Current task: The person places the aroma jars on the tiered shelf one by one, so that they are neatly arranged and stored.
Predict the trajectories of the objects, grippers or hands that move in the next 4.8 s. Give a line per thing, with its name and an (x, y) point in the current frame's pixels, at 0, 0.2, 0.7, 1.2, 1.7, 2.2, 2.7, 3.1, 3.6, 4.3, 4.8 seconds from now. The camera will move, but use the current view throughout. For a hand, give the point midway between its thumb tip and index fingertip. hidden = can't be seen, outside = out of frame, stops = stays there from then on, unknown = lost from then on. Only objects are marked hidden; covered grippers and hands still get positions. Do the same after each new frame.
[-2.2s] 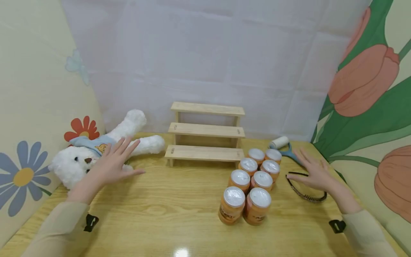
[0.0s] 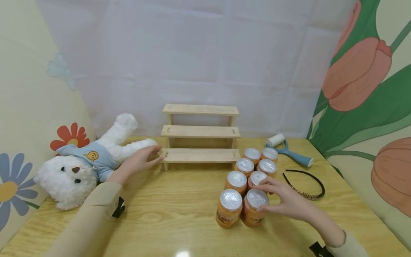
orange aroma jar with silver lid: (254, 208) (255, 209) (255, 209) (253, 210) (254, 211) (254, 211) (259, 210) (265, 196) (260, 170) (242, 145) (227, 128)
right hand: (240, 196) (240, 197) (240, 199) (240, 203) (238, 200) (238, 204) (243, 200) (251, 184) (247, 160) (230, 135) (215, 117)

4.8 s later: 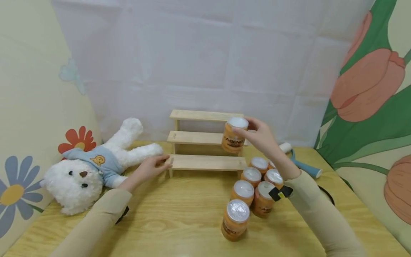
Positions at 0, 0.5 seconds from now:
orange aroma jar with silver lid: (234, 135) (221, 116)
right hand: (223, 124) (209, 106)

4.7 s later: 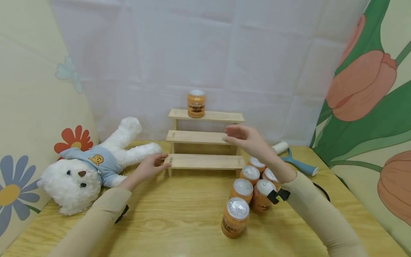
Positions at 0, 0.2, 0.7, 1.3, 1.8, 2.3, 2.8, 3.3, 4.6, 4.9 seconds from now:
orange aroma jar with silver lid: (235, 218) (235, 218) (235, 218) (235, 217) (225, 213) (216, 210) (213, 211) (213, 210) (234, 149) (234, 134)
right hand: (211, 133) (215, 147) (222, 175) (224, 202) (215, 202) (205, 198) (199, 199) (198, 200) (220, 138) (222, 122)

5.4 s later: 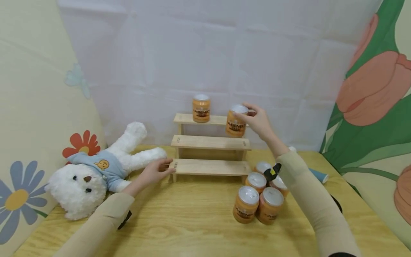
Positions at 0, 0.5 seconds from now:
orange aroma jar with silver lid: (236, 121) (234, 111)
right hand: (225, 109) (224, 100)

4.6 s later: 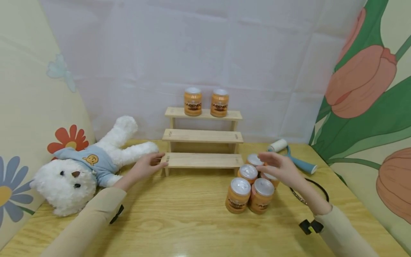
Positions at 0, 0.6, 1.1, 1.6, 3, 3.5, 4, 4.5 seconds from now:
orange aroma jar with silver lid: (261, 196) (261, 197) (263, 199) (262, 200) (268, 195) (265, 176) (249, 163) (230, 149)
right hand: (243, 160) (246, 181) (246, 184) (246, 188) (255, 183) (252, 162) (235, 151) (217, 137)

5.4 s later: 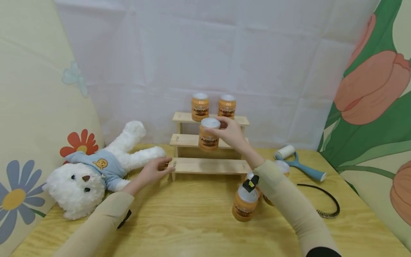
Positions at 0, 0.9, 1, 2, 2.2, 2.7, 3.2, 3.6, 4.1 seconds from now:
orange aroma jar with silver lid: (209, 134) (190, 133) (189, 132) stops
right hand: (195, 124) (175, 124) (175, 122) (175, 120) (177, 120) (192, 124) (205, 137) (214, 148) (226, 171)

